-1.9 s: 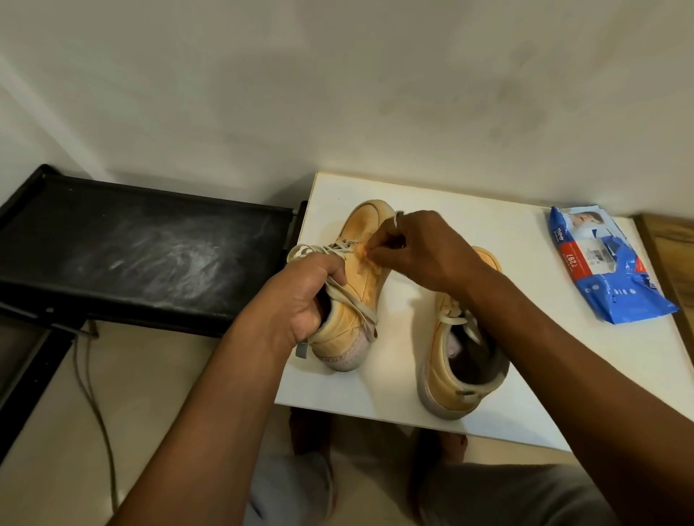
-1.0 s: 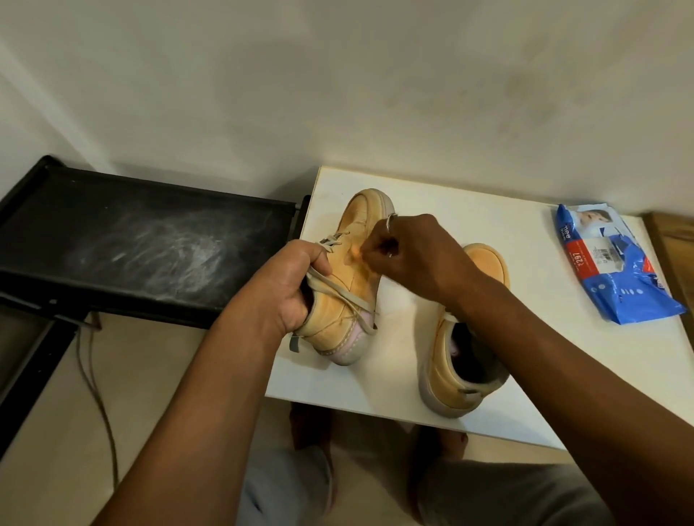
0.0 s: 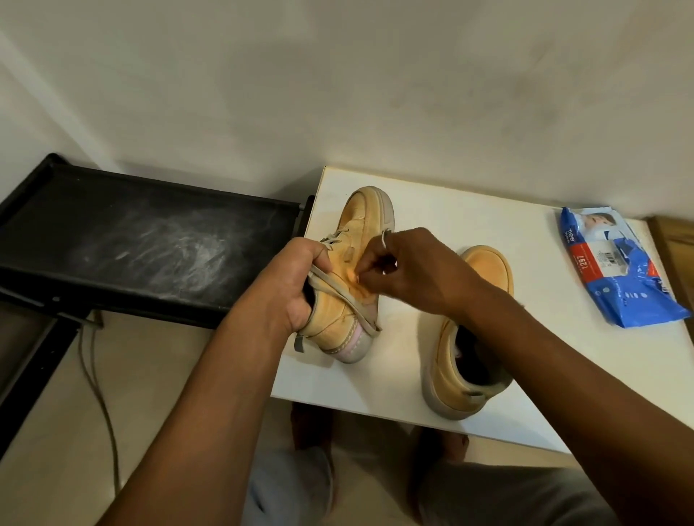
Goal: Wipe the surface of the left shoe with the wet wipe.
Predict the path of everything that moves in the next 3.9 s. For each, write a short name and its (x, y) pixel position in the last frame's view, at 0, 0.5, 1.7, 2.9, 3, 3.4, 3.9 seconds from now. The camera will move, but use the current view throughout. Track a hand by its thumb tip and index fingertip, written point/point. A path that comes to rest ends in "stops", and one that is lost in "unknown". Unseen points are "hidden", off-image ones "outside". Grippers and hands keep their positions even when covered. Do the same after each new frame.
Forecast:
tan lace-up sneaker: (348, 273) (356, 273) (358, 279) stops
small orange-stained wet wipe: (355, 278) (359, 238) (361, 249) (356, 263) (357, 254) (348, 262) (354, 280)
left hand: (335, 274)/(346, 264) (345, 272)/(357, 262) (353, 275)/(366, 266) (341, 285)/(356, 276) (337, 287)/(357, 274) (333, 292)/(363, 279) (333, 294)/(367, 275)
right hand: (362, 273)/(357, 272) (366, 236)/(360, 235) (371, 248)/(365, 248) (362, 260)/(357, 259) (364, 253)/(358, 252) (356, 262)/(348, 262) (360, 276)/(356, 276)

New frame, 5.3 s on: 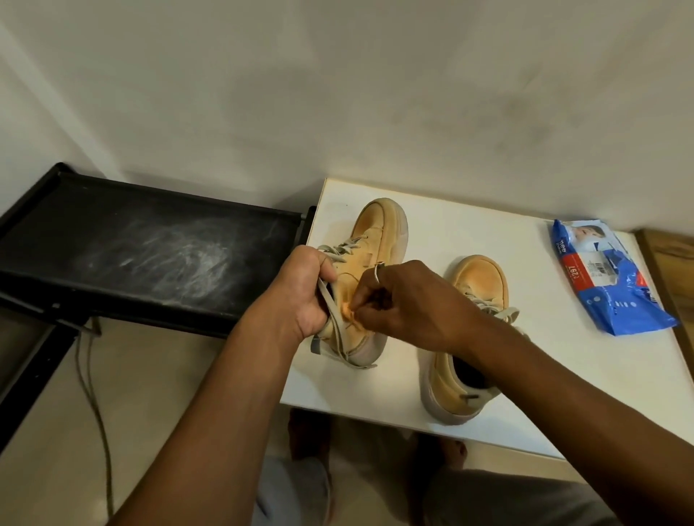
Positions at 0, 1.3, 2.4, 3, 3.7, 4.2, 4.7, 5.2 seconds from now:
small orange-stained wet wipe: (348, 311) (365, 283) (367, 287) (344, 305) (349, 312) (354, 280) (350, 312) (382, 245)
left hand: (336, 284)/(352, 271) (330, 277)/(340, 278) (333, 281)/(343, 278) (332, 279)/(346, 272) (335, 282)/(347, 276) (338, 282)/(352, 273) (339, 281)/(355, 275) (353, 280)/(365, 274)
right hand: (356, 310)/(350, 307) (374, 280)/(361, 278) (377, 275)/(368, 278) (349, 300)/(340, 291) (349, 303)/(343, 301) (357, 280)/(353, 281) (356, 311)/(355, 312) (390, 245)/(385, 241)

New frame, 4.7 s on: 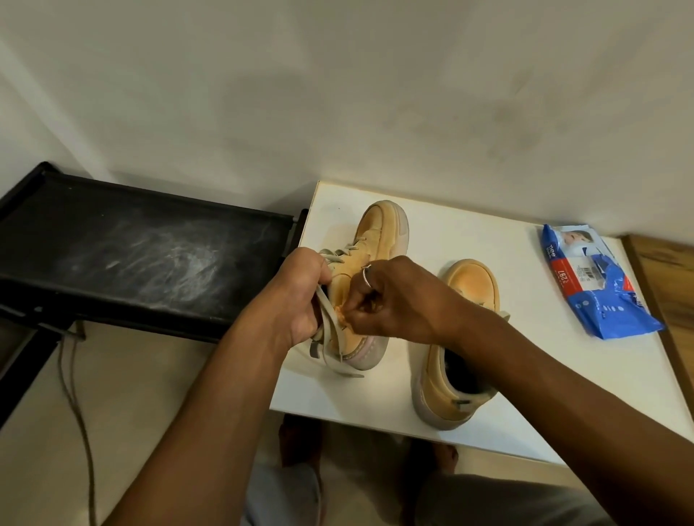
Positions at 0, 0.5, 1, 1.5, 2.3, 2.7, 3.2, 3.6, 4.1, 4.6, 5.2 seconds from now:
small orange-stained wet wipe: (340, 317) (373, 249) (372, 259) (393, 248) (373, 289) (366, 294) (368, 281) (360, 270) (358, 298) (348, 308) (365, 272)
left hand: (330, 285)/(346, 280) (344, 284)/(356, 278) (373, 294)/(358, 276) (367, 293)/(351, 276) (366, 279)/(336, 272) (352, 282)/(333, 279) (354, 283)/(332, 277) (344, 261)/(348, 270) (336, 257)/(348, 266) (334, 258)/(347, 268) (344, 267)/(349, 275)
right hand: (347, 316)/(346, 317) (382, 250)/(376, 245) (379, 258)/(376, 258) (402, 240)/(399, 242) (376, 290)/(379, 289) (370, 294)/(376, 295) (372, 283)/(380, 288) (371, 268)/(362, 266) (359, 300)/(347, 284) (354, 306)/(341, 299) (369, 272)/(366, 265)

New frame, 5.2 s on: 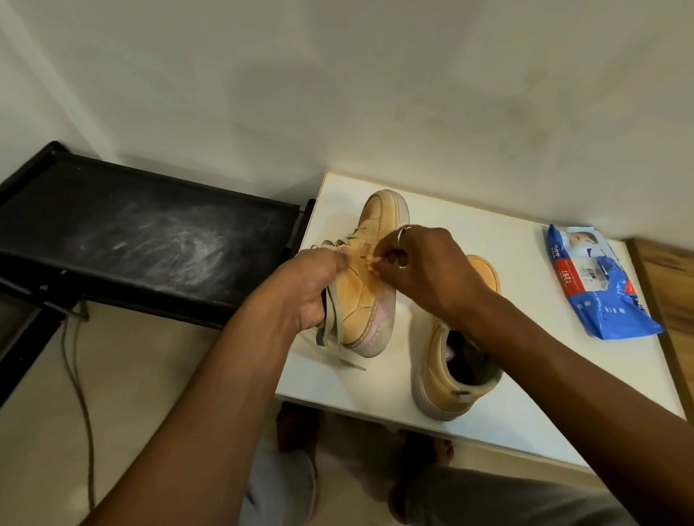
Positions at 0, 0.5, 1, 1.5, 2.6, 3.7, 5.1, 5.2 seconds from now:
small orange-stained wet wipe: (372, 261) (372, 256) (370, 262) (345, 297) (346, 294) (347, 293) (348, 280) (345, 296)
left hand: (350, 255)/(355, 264) (354, 255)/(357, 259) (352, 256)/(357, 259) (337, 235)/(364, 253) stops
right hand: (375, 261)/(373, 254) (376, 254)/(373, 249) (372, 261)/(371, 256) (350, 294)/(344, 291) (347, 296)/(345, 292) (346, 293)/(348, 293) (349, 279)/(351, 277) (346, 298)/(347, 298)

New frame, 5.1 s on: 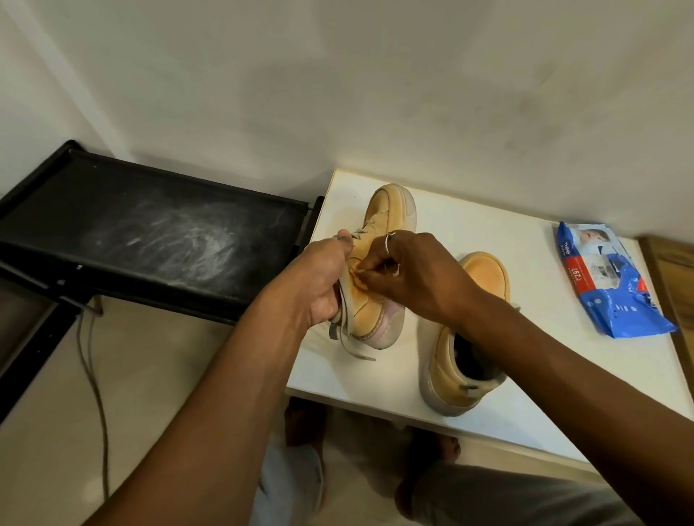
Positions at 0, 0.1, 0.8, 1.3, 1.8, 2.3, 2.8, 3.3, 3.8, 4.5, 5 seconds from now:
tan lace-up sneaker: (373, 268) (373, 267) (368, 267) (370, 269) (376, 268) (378, 267) (375, 267) (372, 259) (369, 255) (367, 206) (373, 196)
small orange-stained wet wipe: (357, 275) (353, 291) (349, 303) (352, 297) (375, 267) (381, 270) (372, 278) (380, 272) (389, 275) (407, 208) (405, 201)
left hand: (347, 234)/(370, 250) (347, 234)/(370, 252) (342, 233)/(362, 251) (344, 237)/(365, 256) (379, 252)/(365, 252) (335, 309)/(363, 275) (367, 279)/(367, 269) (369, 267)/(358, 257) (365, 224)/(351, 240) (369, 200)/(380, 196) (377, 208)/(384, 196)
right hand: (358, 275)/(360, 273) (354, 293)/(356, 293) (351, 299)/(343, 289) (351, 295)/(346, 287) (376, 265)/(376, 261) (379, 267)/(381, 260) (372, 281)/(367, 270) (380, 272)/(381, 269) (391, 272)/(391, 269) (416, 213)/(413, 206) (410, 201)/(408, 198)

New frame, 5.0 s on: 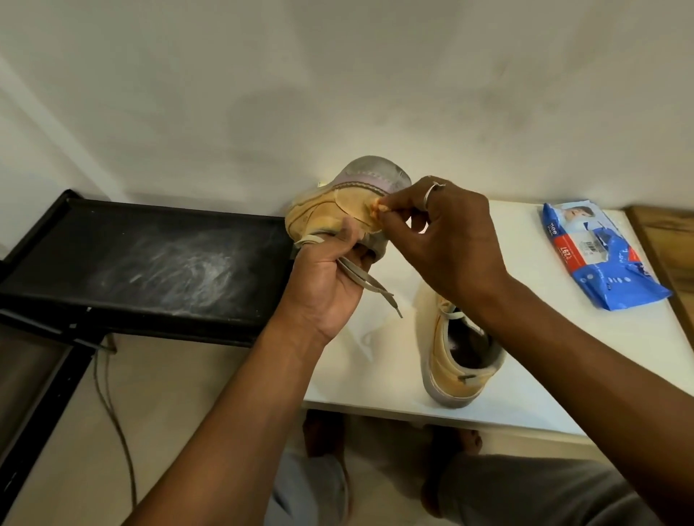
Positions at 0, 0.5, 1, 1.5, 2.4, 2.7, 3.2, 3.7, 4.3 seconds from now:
tan lace-up sneaker: (349, 206) (359, 206) (356, 212) (358, 213) (361, 214) (361, 215) (362, 217) (359, 220) (357, 224)
small orange-stained wet wipe: (377, 207) (371, 221) (368, 220) (371, 212) (392, 196) (374, 231) (395, 197) (394, 214) (391, 209)
left hand: (353, 217)/(361, 204) (371, 233)/(373, 209) (392, 244)/(388, 216) (400, 245)/(396, 218) (409, 249)/(404, 218) (404, 250)/(404, 221) (410, 252)/(408, 222) (415, 258)/(412, 234) (421, 255)/(411, 234)
right hand: (382, 207)/(381, 204) (378, 221)/(375, 216) (377, 218)/(371, 213) (378, 210)/(375, 207) (399, 196)/(392, 190) (383, 227)/(373, 224) (404, 195)/(396, 191) (401, 211)/(391, 207) (400, 207)/(390, 203)

